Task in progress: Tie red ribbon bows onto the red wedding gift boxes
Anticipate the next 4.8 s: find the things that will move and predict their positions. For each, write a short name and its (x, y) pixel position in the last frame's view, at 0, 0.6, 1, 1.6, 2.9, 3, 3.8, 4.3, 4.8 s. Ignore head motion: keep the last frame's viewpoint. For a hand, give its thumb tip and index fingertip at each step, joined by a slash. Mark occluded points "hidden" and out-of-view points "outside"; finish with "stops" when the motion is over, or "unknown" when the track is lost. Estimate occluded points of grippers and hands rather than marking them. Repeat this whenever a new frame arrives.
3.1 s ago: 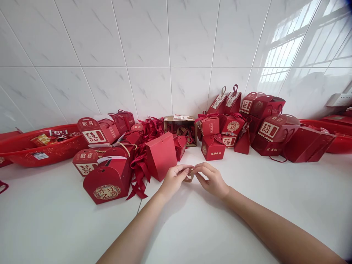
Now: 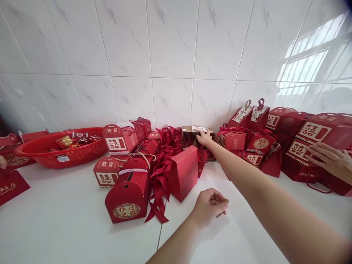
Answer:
tan strap handle with brass stud: (222, 210) (221, 208) (219, 209) hidden hidden hidden (256, 225) (257, 221) (263, 223)
white illustrated wedding card: (200, 129) (204, 123) (219, 101) (265, 189) (262, 212) (260, 212) (262, 215) (262, 219) (266, 233)
red tapered gift box: (184, 173) (184, 173) (184, 173) (186, 171) (251, 222) (251, 222) (253, 226) (250, 228) (252, 236)
left hand: (234, 204)/(223, 202) (234, 203)/(223, 202) (232, 201)/(223, 200) (184, 169)/(184, 170) (256, 221)/(257, 224) (257, 222)/(259, 226) (258, 223)/(262, 228) (254, 215)/(258, 220) (259, 218)/(264, 222)
right hand: (197, 135)/(199, 132) (200, 129)/(202, 128) (226, 112)/(228, 117) (274, 176)/(272, 179) (273, 198)/(273, 194) (272, 198)/(271, 194) (276, 200)/(277, 201) (271, 203)/(277, 206) (272, 220)/(283, 223)

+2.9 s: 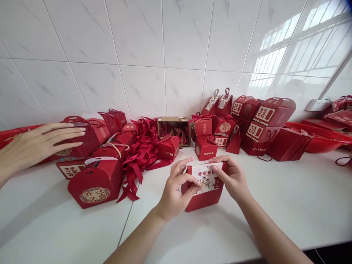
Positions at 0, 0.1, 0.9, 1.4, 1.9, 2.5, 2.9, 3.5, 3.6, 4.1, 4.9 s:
tan strap handle with brass stud: hidden hidden (199, 187) (199, 184) (198, 183) (199, 183) (200, 189) (202, 180) (205, 176) (203, 171) (173, 170)
white illustrated wedding card: (206, 178) (205, 178) (205, 180) (204, 183) (202, 191) (203, 191) (203, 193) (205, 183) (209, 178) (213, 172) (198, 178)
red tapered gift box: (204, 189) (204, 189) (205, 191) (203, 193) (201, 198) (201, 198) (199, 200) (205, 191) (208, 187) (211, 180) (199, 178)
left hand: (199, 184)/(199, 187) (200, 185)/(201, 188) (201, 186)/(202, 188) (198, 181)/(200, 183) (197, 180)/(198, 182) (195, 181)/(197, 184) (202, 187)/(189, 163) (202, 190)/(182, 167) (200, 186)/(181, 171) (196, 179)/(190, 179) (172, 162)/(163, 161)
right hand: (213, 166)/(215, 164) (212, 167)/(215, 165) (214, 167)/(216, 168) (210, 170)/(215, 171) (207, 181)/(211, 181) (207, 183)/(211, 182) (201, 194)/(214, 189) (209, 176)/(220, 178) (213, 169)/(223, 172) (217, 164)/(226, 167) (198, 186)/(207, 191)

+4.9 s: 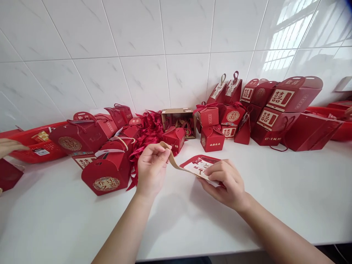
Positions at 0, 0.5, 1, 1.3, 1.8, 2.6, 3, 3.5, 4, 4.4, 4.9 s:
tan strap handle with brass stud: (173, 161) (185, 180) (186, 180) (186, 181) (185, 181) (187, 182) (187, 181) (190, 178) (191, 181) (195, 172) (200, 164)
white illustrated wedding card: (200, 169) (203, 170) (205, 171) (204, 170) (203, 172) (204, 173) (203, 173) (204, 172) (208, 176) (211, 171) (217, 169)
red tapered gift box: (202, 169) (205, 168) (207, 168) (207, 168) (207, 168) (207, 170) (207, 170) (207, 170) (208, 170) (209, 168) (214, 166)
left hand: (172, 153)/(163, 152) (194, 171)/(198, 167) (199, 173)/(201, 172) (200, 173)/(201, 176) (199, 172)/(200, 177) (197, 178)/(202, 184) (197, 177)/(202, 184) (196, 177)/(203, 173) (197, 181)/(203, 172) (197, 180)/(199, 161) (198, 172)/(189, 147)
right hand: (201, 176)/(210, 182) (201, 178)/(209, 183) (200, 181)/(209, 185) (200, 182)/(208, 187) (200, 184)/(207, 188) (203, 182)/(199, 174) (203, 182)/(198, 176) (205, 181)/(200, 177) (206, 178)/(201, 172) (207, 173)/(203, 167) (214, 166)/(207, 160)

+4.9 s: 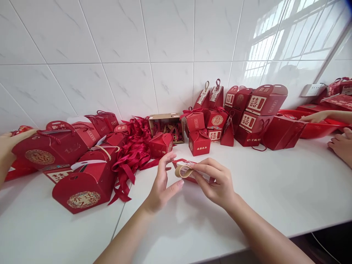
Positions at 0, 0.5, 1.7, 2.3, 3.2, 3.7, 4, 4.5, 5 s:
tan strap handle with brass stud: (183, 172) (188, 164) (182, 144) (184, 143) (196, 146) (245, 121) (279, 92) (274, 103) (251, 103)
white illustrated wedding card: (199, 175) (196, 173) (189, 164) (190, 162) (201, 167) (243, 141) (263, 109) (256, 112) (242, 115)
red tapered gift box: (195, 173) (197, 177) (191, 170) (192, 169) (201, 175) (239, 147) (256, 115) (247, 117) (238, 120)
red tapered gift box with tag: (228, 134) (228, 134) (231, 129) stops
right hand: (196, 172)/(188, 167) (197, 168)/(193, 165) (221, 142)/(226, 136) (224, 142)/(223, 140) (224, 177)/(216, 161) (234, 163)/(246, 153) (241, 127)/(260, 125) (233, 123)/(246, 126) (227, 129)/(244, 127)

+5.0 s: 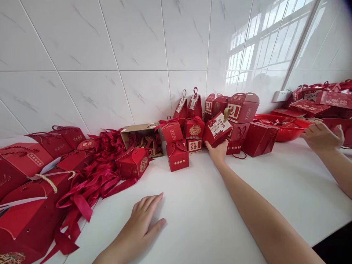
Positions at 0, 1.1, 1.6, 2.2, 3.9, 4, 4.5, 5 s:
tan strap handle with brass stud: (226, 114) (214, 124) (225, 130) stops
white illustrated wedding card: (219, 125) (219, 136) (222, 143) stops
red tapered gift box: (216, 131) (227, 144) (215, 155) stops
small red box with gold lettering: (178, 157) (178, 157) (178, 157) (188, 158) (107, 211) (104, 216) (107, 219) (107, 219)
pile of red ribbons: (98, 171) (98, 171) (98, 171) (98, 171) (98, 171) (98, 171) (97, 174) (91, 187)
left hand: (160, 218)/(163, 195) (160, 217)/(163, 196) (161, 219)/(164, 197) (161, 221)/(163, 197) (126, 192)/(120, 178) (116, 188)/(121, 180) (110, 196)/(103, 184) (137, 210)/(141, 210)
right hand: (207, 140)/(224, 137) (222, 154)/(233, 142) (202, 164)/(212, 155) (184, 167)/(191, 153) (150, 202)/(150, 182) (150, 200)/(145, 192) (174, 175)/(171, 175) (142, 231)/(131, 222)

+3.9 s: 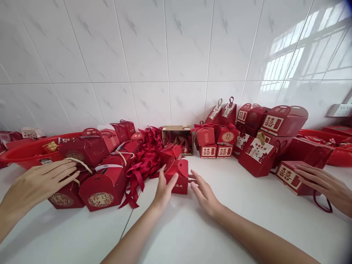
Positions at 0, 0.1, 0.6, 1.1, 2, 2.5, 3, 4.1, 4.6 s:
small red box with gold lettering: (178, 177) (177, 178) (188, 177) stops
red satin ribbon: hidden hidden hidden (179, 187) (190, 185) (217, 163) (267, 147) (218, 174) (214, 175)
pile of red ribbons: (146, 158) (146, 158) (146, 157) (148, 164) (149, 165) (150, 167) (148, 155) (148, 151) (148, 151)
left hand: (173, 172)/(168, 162) (167, 168)/(168, 164) (158, 174)/(153, 164) (182, 187)/(183, 189) (182, 186)/(186, 184) (177, 192)/(182, 187) (155, 169)/(153, 176) (193, 166)/(194, 138) (193, 151)/(193, 135)
right hand: (192, 184)/(189, 170) (193, 182)/(186, 176) (209, 169)/(204, 169) (187, 202)/(179, 194) (192, 180)/(191, 190) (216, 147)/(211, 156) (247, 121)/(243, 120) (208, 149)/(204, 145) (207, 154)/(201, 144)

